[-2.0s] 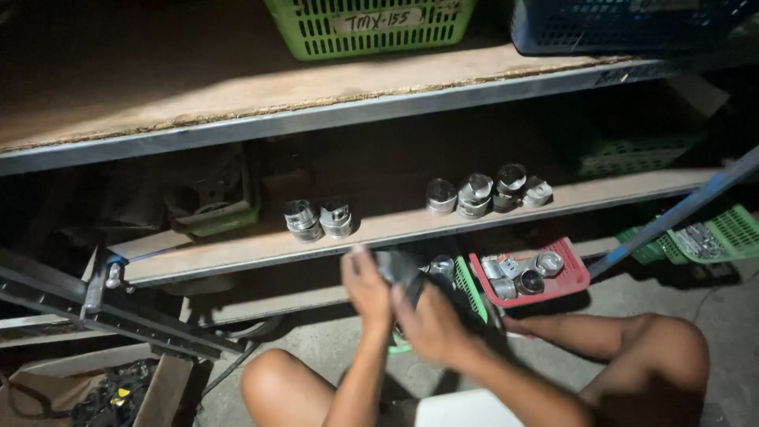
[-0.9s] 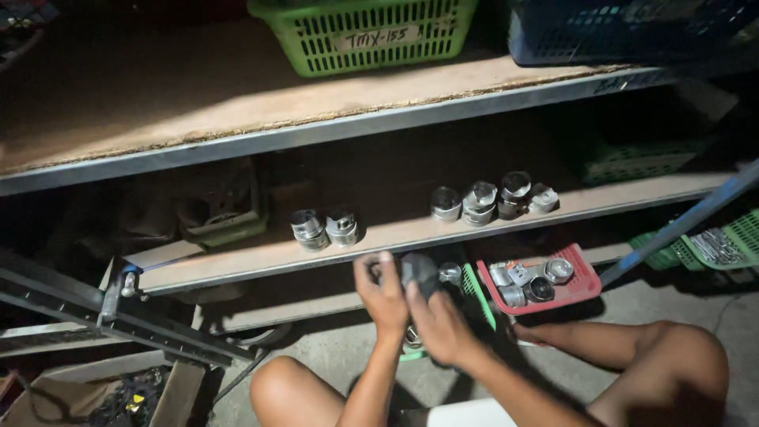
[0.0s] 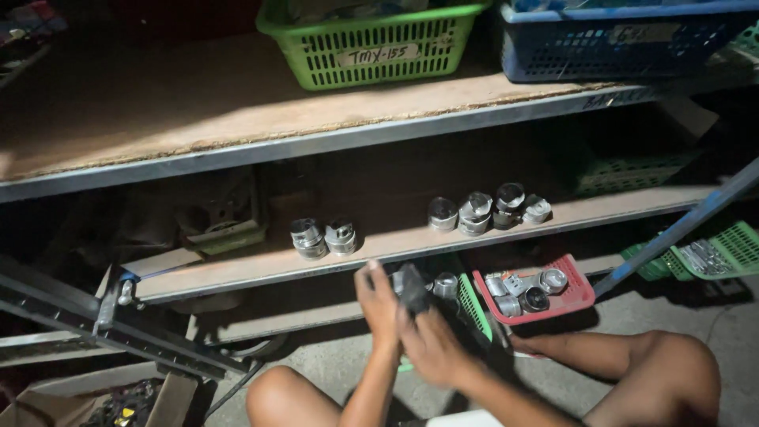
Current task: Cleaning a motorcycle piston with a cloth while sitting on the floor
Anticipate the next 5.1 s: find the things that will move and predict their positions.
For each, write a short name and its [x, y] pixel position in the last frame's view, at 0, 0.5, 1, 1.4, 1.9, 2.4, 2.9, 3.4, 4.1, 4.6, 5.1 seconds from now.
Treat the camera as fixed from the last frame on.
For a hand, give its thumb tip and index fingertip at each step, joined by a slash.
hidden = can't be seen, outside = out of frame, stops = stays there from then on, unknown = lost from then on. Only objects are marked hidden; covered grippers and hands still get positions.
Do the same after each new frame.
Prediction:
dark gray cloth: [414, 292] [417, 291] [411, 298] [414, 301] [424, 316] [418, 286] [441, 316] [427, 310] [417, 307] [422, 306] [430, 303]
left hand: [374, 268]/[381, 269] [363, 267]/[379, 270] [355, 273]/[384, 277] [362, 269]/[386, 276] [347, 266]/[381, 267] [383, 270]/[392, 271] [366, 266]/[381, 259] [360, 271]/[397, 271] [377, 272]/[401, 273] [370, 264]/[388, 265] [379, 264]/[401, 270]
right hand: [401, 317]/[393, 315] [410, 303]/[412, 331] [401, 318]/[401, 299] [404, 320]/[402, 284] [426, 315]/[414, 307] [406, 306]/[404, 275] [459, 296]/[462, 326] [418, 322]/[414, 281] [410, 321]/[401, 281] [415, 313]/[405, 276] [419, 297]/[409, 277]

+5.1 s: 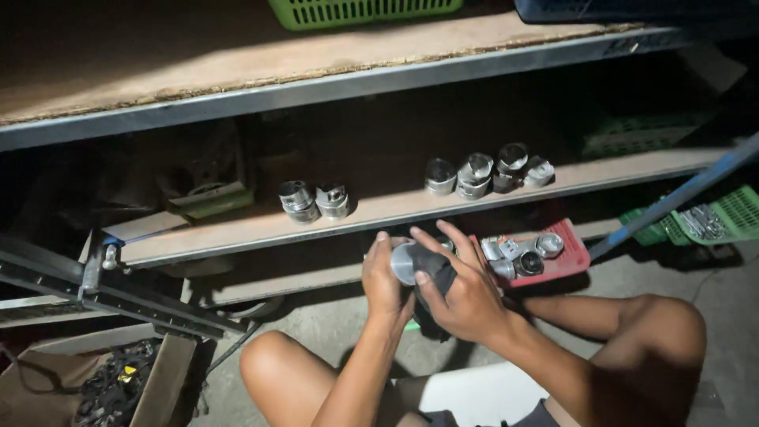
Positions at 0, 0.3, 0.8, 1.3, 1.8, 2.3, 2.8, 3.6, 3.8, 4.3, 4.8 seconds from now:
dark gray cloth: [434, 279] [427, 278] [404, 269] [420, 270] [462, 275] [460, 266] [464, 273] [447, 303] [437, 312] [440, 306] [450, 318]
silver piston with flat crown: [406, 263] [407, 269] [392, 249] [407, 249] [410, 245] [431, 251] [440, 256] [424, 274] [430, 279] [423, 275] [426, 268]
left hand: [380, 234]/[403, 241] [388, 244]/[410, 248] [377, 236]/[391, 236] [393, 235]/[405, 229] [389, 239]/[399, 218] [421, 246]/[433, 231] [447, 269]/[449, 235] [419, 249]/[431, 239] [421, 254]/[433, 255] [412, 253]/[425, 250] [408, 243]/[423, 235]
right hand: [422, 272]/[412, 249] [421, 268]/[407, 235] [406, 291]/[388, 252] [413, 294]/[404, 248] [462, 298]/[456, 239] [443, 278]/[451, 239] [468, 270]/[461, 269] [459, 320]/[460, 308] [455, 319]/[458, 293] [443, 314]/[449, 314] [464, 330]/[453, 317]

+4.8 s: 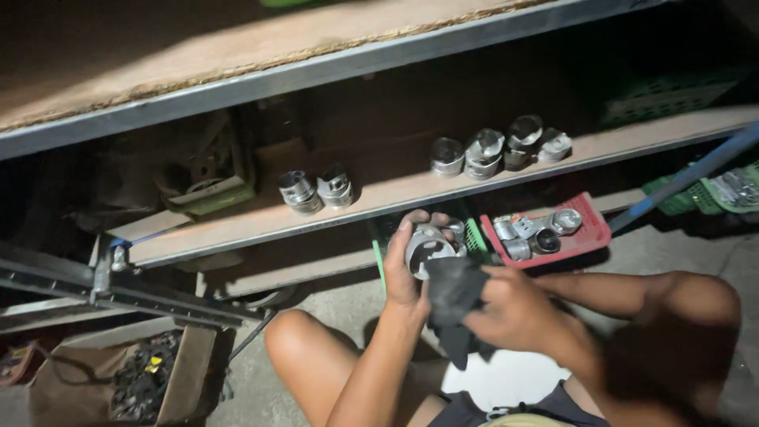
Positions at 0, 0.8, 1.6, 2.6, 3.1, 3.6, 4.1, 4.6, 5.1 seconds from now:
dark gray cloth: [454, 302] [459, 294] [447, 303] [449, 302] [455, 302] [478, 327] [464, 325] [459, 305] [483, 302]
silver piston with flat crown: [428, 251] [438, 251] [433, 256] [427, 257] [441, 254] [457, 246] [449, 265] [444, 273] [408, 255]
left hand: [408, 227]/[423, 217] [420, 225]/[451, 232] [399, 233]/[440, 226] [406, 249]/[426, 229] [426, 239]/[444, 233] [459, 257]/[462, 220] [422, 232]/[458, 243] [412, 239]/[441, 252] [370, 223]/[402, 223]
right hand: [469, 315]/[457, 302] [452, 281]/[468, 293] [443, 299]/[461, 305] [445, 325]/[441, 319] [475, 295]/[482, 293] [469, 268]/[452, 260] [455, 318]/[451, 316] [466, 310]/[478, 289] [475, 299]/[459, 280]

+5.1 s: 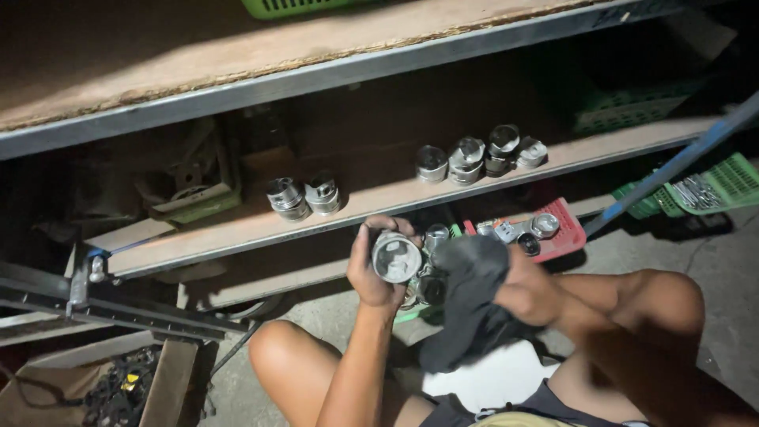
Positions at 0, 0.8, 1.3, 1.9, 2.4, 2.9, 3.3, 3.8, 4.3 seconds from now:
dark gray cloth: [471, 299] [467, 290] [468, 306] [494, 298] [506, 283] [469, 272] [479, 270] [464, 270] [492, 292]
silver piston with flat crown: [396, 257] [433, 265] [452, 261] [470, 258] [442, 254] [443, 263] [435, 250] [429, 260] [444, 271]
left hand: [359, 226]/[389, 225] [434, 295]/[439, 222] [446, 286]/[461, 234] [463, 271]/[463, 234] [414, 244]/[434, 234] [427, 244]/[455, 235] [406, 230]/[427, 220] [424, 221]/[439, 234] [448, 272]/[438, 255]
right hand: [463, 296]/[448, 279] [466, 285]/[477, 286] [468, 301]/[464, 284] [494, 272]/[488, 265] [500, 282]/[504, 260] [455, 264]/[459, 246] [469, 259]/[470, 242] [465, 285]/[464, 270] [517, 281]/[500, 264]

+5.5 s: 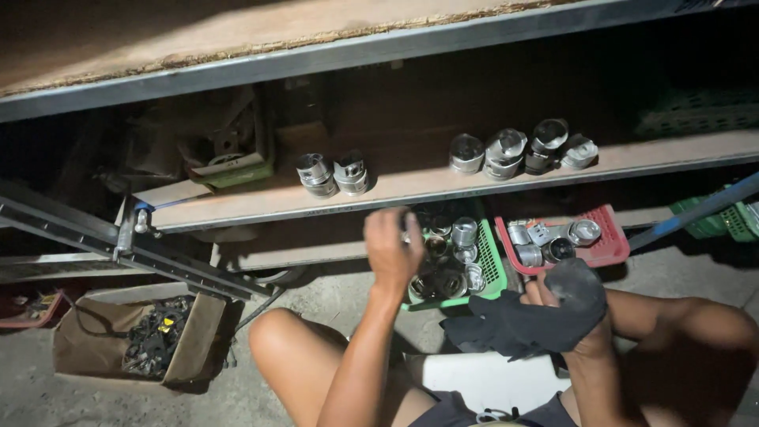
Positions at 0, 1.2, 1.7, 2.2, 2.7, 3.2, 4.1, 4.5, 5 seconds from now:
dark gray cloth: [540, 314] [535, 319] [529, 310] [497, 290] [520, 305] [536, 305] [552, 305] [546, 315] [529, 335]
silver piston with flat crown: [404, 229] [347, 193] [359, 181] stops
silver piston with ringed crown: [351, 174] [356, 171] [435, 238] [458, 270] [467, 273] [489, 283] [523, 296] [540, 309] [509, 308]
left hand: [408, 217]/[407, 210] [381, 180]/[345, 168] [428, 264]/[431, 216] [424, 269]/[465, 261] [430, 267]/[470, 260] [472, 296]/[487, 277] [511, 329]/[500, 287] [531, 337]/[513, 291] [530, 335]/[511, 267]
right hand: [560, 301]/[562, 296] [563, 312]/[540, 276] [531, 316]/[529, 248] [475, 314]/[490, 279] [497, 328]/[507, 282] [498, 325]/[521, 269] [534, 310]/[517, 268] [524, 301]/[494, 277] [539, 286]/[500, 280]

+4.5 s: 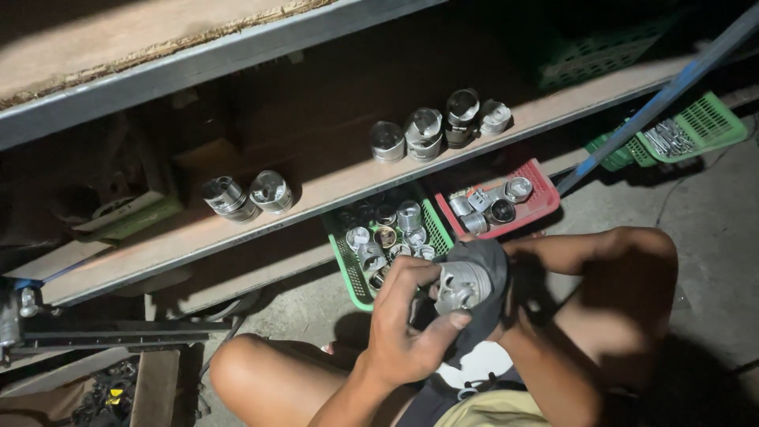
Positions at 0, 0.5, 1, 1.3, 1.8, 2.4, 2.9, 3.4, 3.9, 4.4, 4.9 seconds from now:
dark gray cloth: [484, 282] [475, 304] [465, 288] [459, 269] [446, 265] [443, 278] [429, 283] [429, 275] stops
silver piston with ringed crown: [460, 288] [443, 288] [449, 303] [445, 288] [415, 273] [408, 282] stops
left hand: [465, 314]/[441, 272] [466, 310]/[435, 249] [447, 283]/[439, 275] [456, 304]/[425, 283] [393, 251]/[425, 263] [393, 247]/[423, 254] [385, 247]/[406, 261] [397, 265]/[406, 264] [401, 268]/[408, 265] [403, 270]/[409, 265] [399, 264]/[412, 272]
right hand: [461, 275]/[431, 257] [475, 255]/[439, 258] [463, 270]/[448, 281] [465, 272]/[455, 275] [442, 266]/[432, 252] [413, 296]/[427, 267] [434, 280]/[427, 284] [405, 295]/[410, 262] [426, 301]/[417, 273] [425, 302]/[420, 258] [422, 309]/[411, 258]

